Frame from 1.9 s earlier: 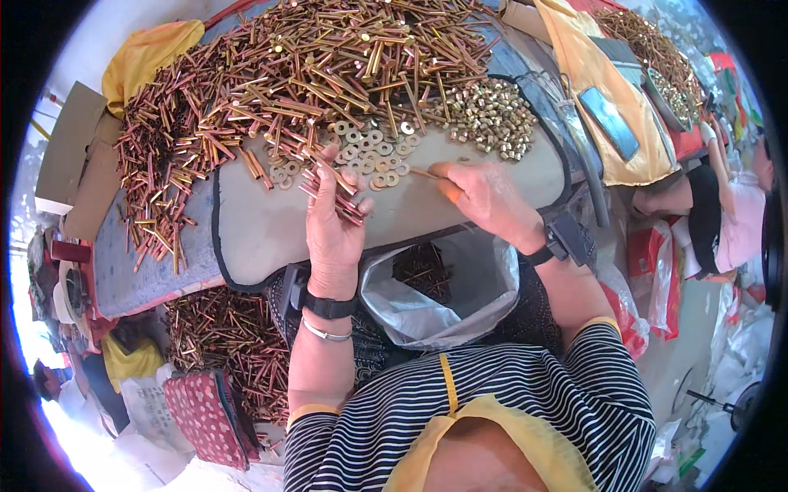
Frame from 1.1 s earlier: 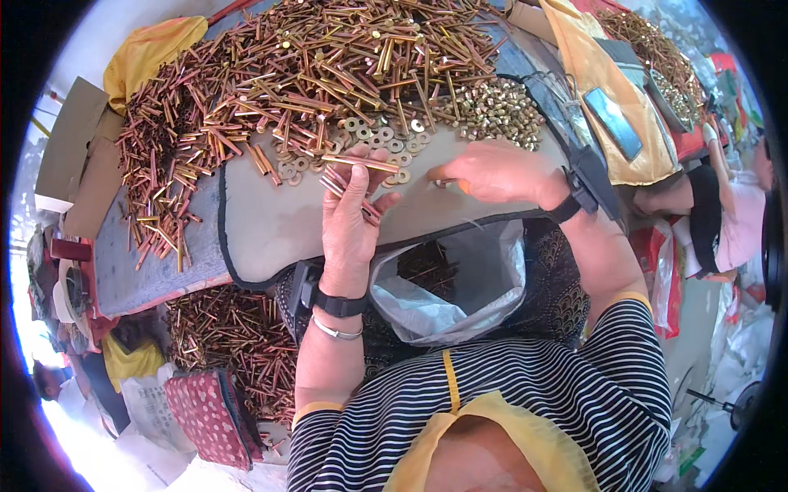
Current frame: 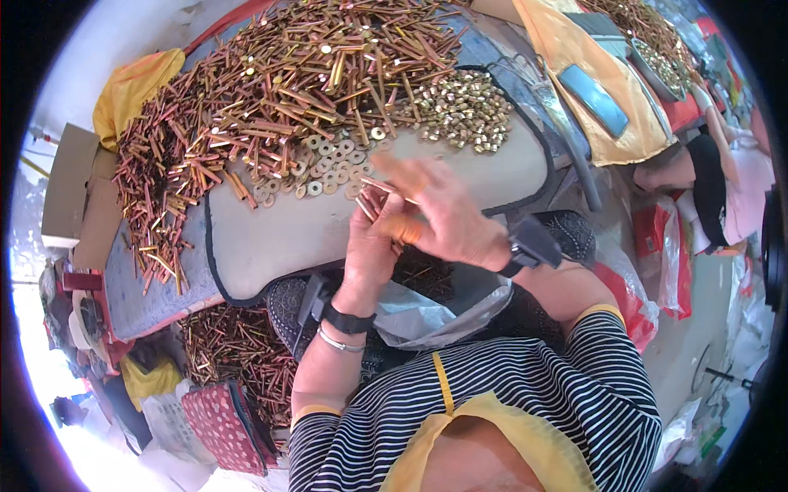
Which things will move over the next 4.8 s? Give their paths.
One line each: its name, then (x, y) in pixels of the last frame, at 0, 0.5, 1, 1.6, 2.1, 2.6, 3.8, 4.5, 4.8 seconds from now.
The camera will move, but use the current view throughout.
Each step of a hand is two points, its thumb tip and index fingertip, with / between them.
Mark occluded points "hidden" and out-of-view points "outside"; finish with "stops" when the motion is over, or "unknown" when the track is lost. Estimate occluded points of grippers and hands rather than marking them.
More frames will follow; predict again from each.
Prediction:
bunch of copper-coloured metal sleeves: (368, 207) (365, 186) (379, 189) (386, 188) (400, 195) (398, 188) (395, 177) (397, 176) (401, 179)
copper-coloured metal sleeve: (383, 187) (384, 162) (397, 169) (410, 170) (419, 175) (415, 162) (409, 156) stops
metal hand rake: (561, 128) (561, 128) (561, 128) (561, 128) (561, 128) (561, 128) (521, 172) (523, 171) (529, 169)
left hand: (386, 192)/(389, 185) (396, 171)/(399, 169) (405, 176)/(405, 173) (411, 176)/(413, 166) (419, 185)/(420, 170) (415, 177)/(418, 162) (415, 166)/(421, 157) (419, 166)/(422, 157) (423, 169)/(426, 159)
right hand: (392, 215)/(386, 167) (411, 170)/(416, 119) (443, 167)/(437, 159) (442, 163)/(432, 144) (427, 182)/(426, 159) (430, 166)/(427, 135) (517, 186)/(505, 141) (516, 184)/(507, 133) (525, 182)/(507, 125)

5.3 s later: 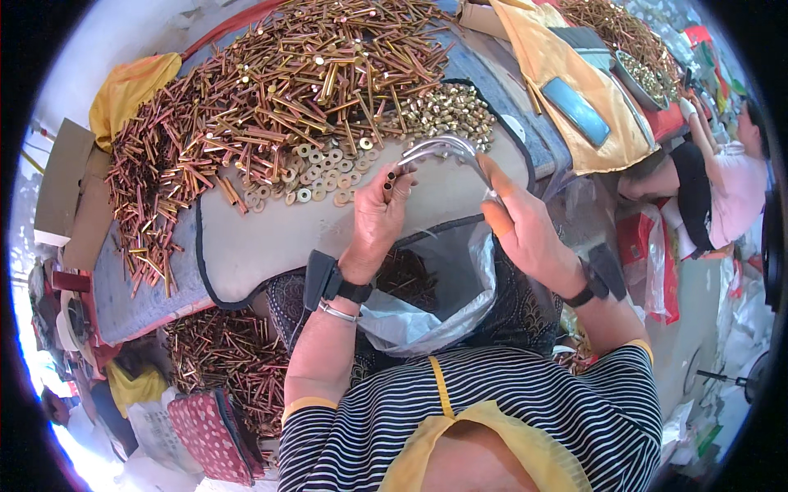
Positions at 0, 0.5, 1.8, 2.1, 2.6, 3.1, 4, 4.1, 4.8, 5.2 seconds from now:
bunch of copper-coloured metal sleeves: (389, 184) (378, 177) (364, 219) (373, 229) (371, 236) (389, 240) (379, 234) (378, 234) (379, 234) (371, 235)
copper-coloured metal sleeve: (396, 160) (393, 157) (396, 197) (411, 213) (414, 222) (402, 213) (405, 217) (406, 215) (405, 213) (397, 214)
metal hand rake: (490, 191) (539, 106) (540, 137) stops
brass cone nut: hidden hidden (411, 170) (420, 196) (423, 203) hidden hidden hidden (416, 197) (405, 199)
left hand: (410, 177)/(413, 169) (399, 167)/(404, 167) (393, 211)/(404, 212) (404, 229)/(415, 229) (404, 239)/(418, 246) (392, 229)/(397, 211) (395, 229)/(400, 218) (397, 231)/(402, 220) (398, 233)/(404, 226) (393, 236)/(401, 226)
right hand: (490, 204)/(483, 158) (525, 121)/(529, 91) (416, 175)/(409, 164) (424, 195)/(418, 188) (424, 206)/(421, 193) (413, 201)/(419, 193) (418, 197)/(422, 181) (418, 198)/(423, 183) (418, 199)/(420, 190) (406, 200)/(412, 190)

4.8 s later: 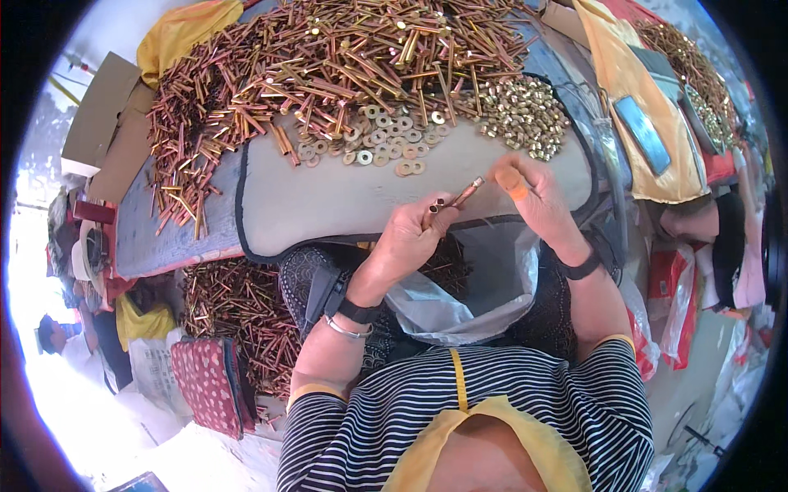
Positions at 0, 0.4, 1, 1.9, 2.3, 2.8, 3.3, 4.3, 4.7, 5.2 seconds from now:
bunch of copper-coloured metal sleeves: (433, 212) (425, 211) (426, 216) (379, 184) (371, 178) (334, 184) (359, 188) (378, 190) (385, 192) (388, 194)
copper-coloured metal sleeve: hidden hidden hidden hidden (373, 158) (342, 154) (380, 161) (400, 162) (404, 165) (425, 202)
long brass-coloured bolt: hidden hidden hidden (423, 90) (455, 158) (448, 170) (442, 181) (465, 169) (464, 176) hidden
flat metal washer: hidden hidden hidden hidden hidden hidden (433, 181) (450, 167) (449, 176) hidden
left hand: (454, 215)/(461, 209) (448, 217)/(456, 208) (447, 219)/(452, 206) (382, 169)/(393, 149) (373, 167)/(389, 147) (344, 159)/(349, 145) (363, 159)/(373, 146) (388, 163)/(398, 159) (389, 163)/(400, 160) (436, 190)/(447, 184)
right hand: (482, 185)/(484, 176) (472, 183)/(478, 173) (467, 190)/(472, 187) (434, 104)/(423, 94) (467, 149)/(461, 143) (446, 180)/(445, 175) (465, 186)/(443, 174) (475, 177)/(464, 158) (472, 181)/(461, 166) (439, 214)/(440, 167)

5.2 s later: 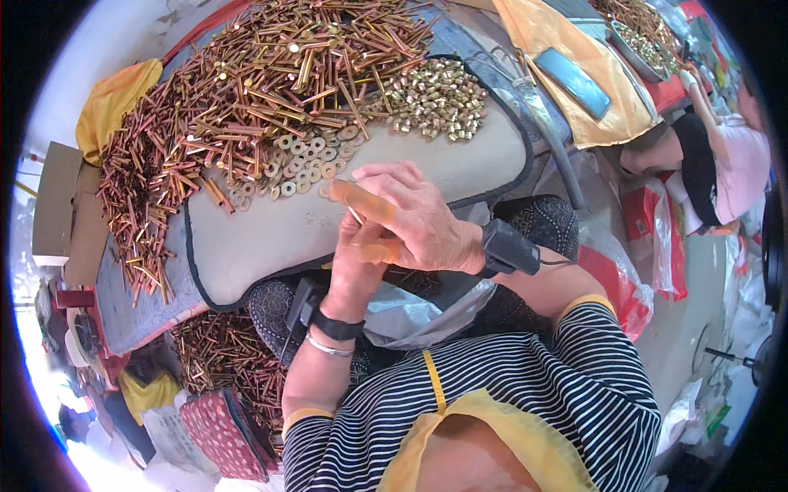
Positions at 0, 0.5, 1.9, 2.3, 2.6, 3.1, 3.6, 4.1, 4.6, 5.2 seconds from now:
bunch of copper-coloured metal sleeves: (319, 217) (321, 219) (362, 225) (355, 228) (349, 227) (347, 227) (351, 227) stops
copper-coloured metal sleeve: (356, 215) (315, 180) (396, 202) (395, 205) (404, 215) (382, 194) (390, 201) stops
left hand: (363, 202)/(373, 192) (315, 186)/(330, 166) (393, 213)/(404, 214) (394, 217)/(398, 211) (393, 232)/(409, 231) (382, 213)/(386, 201) (387, 217)/(391, 212) stops
right hand: (362, 227)/(349, 181) (436, 143)/(425, 134) (409, 182)/(403, 175) (415, 191)/(412, 182) (413, 199)/(411, 188) (404, 179)/(404, 185) (405, 187)/(409, 179) (401, 186)/(406, 180) (401, 186)/(410, 180) (401, 188)/(402, 186)

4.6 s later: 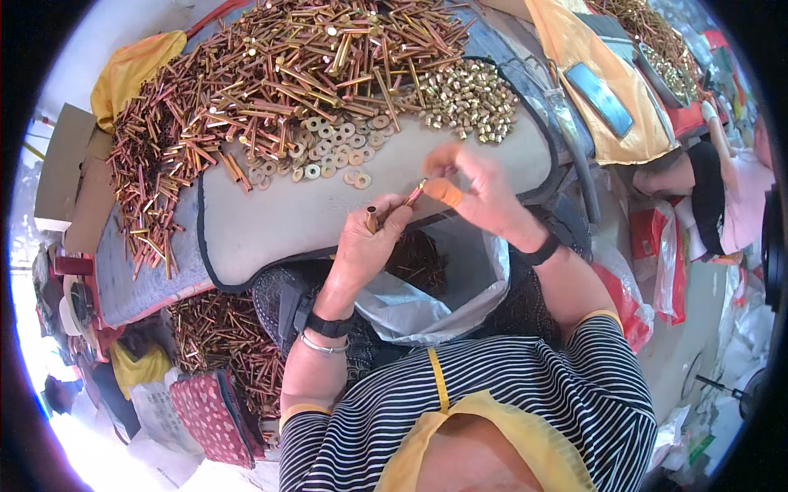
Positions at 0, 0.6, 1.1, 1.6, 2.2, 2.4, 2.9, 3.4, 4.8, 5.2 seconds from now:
bunch of copper-coloured metal sleeves: (372, 219) (374, 221) (343, 220) (367, 189) (357, 181) (327, 171) (279, 183) (302, 174) (336, 178) (386, 179)
copper-coloured metal sleeve: (412, 197) (415, 199) (410, 261) hidden hidden hidden hidden hidden hidden hidden
long brass-coloured bolt: hidden hidden hidden (391, 92) (429, 148) (418, 131) (376, 183) (382, 182) hidden hidden
left hand: (408, 213)/(414, 209) (409, 214)/(414, 211) (383, 204)/(396, 210) (366, 192)/(374, 171) (343, 186)/(340, 177) (317, 179)/(318, 168) (265, 186)/(274, 176) (291, 179)/(300, 164) (323, 171)/(337, 150) (380, 187)/(396, 181)
right hand: (427, 181)/(436, 176) (427, 183)/(427, 182) (430, 150)/(432, 146) (399, 112)/(406, 104) (413, 160)/(414, 147) (404, 158)/(397, 131) (402, 190)/(397, 184) (405, 178)/(375, 177) (444, 128)/(438, 123) (445, 140)/(437, 132)

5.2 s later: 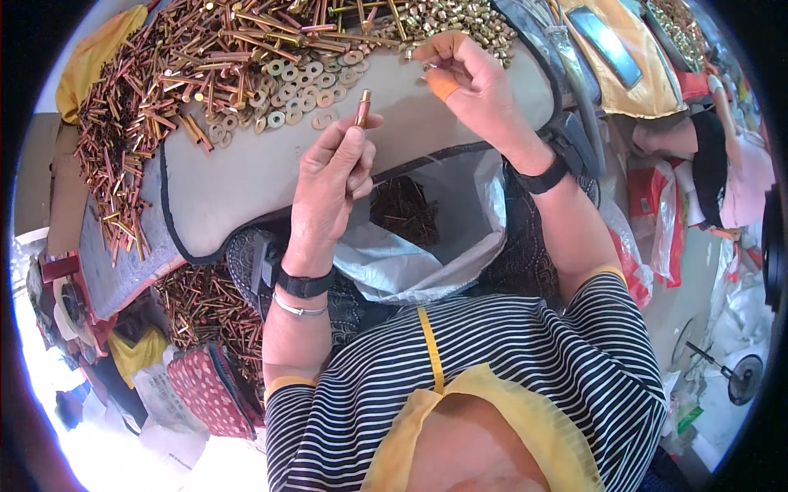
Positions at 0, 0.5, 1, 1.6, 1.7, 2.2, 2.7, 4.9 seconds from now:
bunch of copper-coloured metal sleeves: (361, 118) (397, 132) (400, 145) (384, 134) (389, 138) (392, 140) (394, 140) hidden
brass cone nut: (409, 54) (407, 112) (404, 113) (402, 113) (403, 114) (407, 120) (407, 124) hidden
left hand: (354, 128)/(373, 121) (387, 140)/(402, 143) (393, 154)/(405, 151) (384, 148)/(389, 137) (386, 150)/(392, 139) (390, 154)/(395, 143) (390, 152)/(396, 142) (285, 204)/(301, 193)
right hand: (431, 72)/(420, 63) (417, 107)/(401, 95) (410, 124)/(410, 117) (406, 112)/(417, 111) (402, 110)/(417, 107) (403, 127)/(411, 108) (412, 115)/(415, 110) unknown

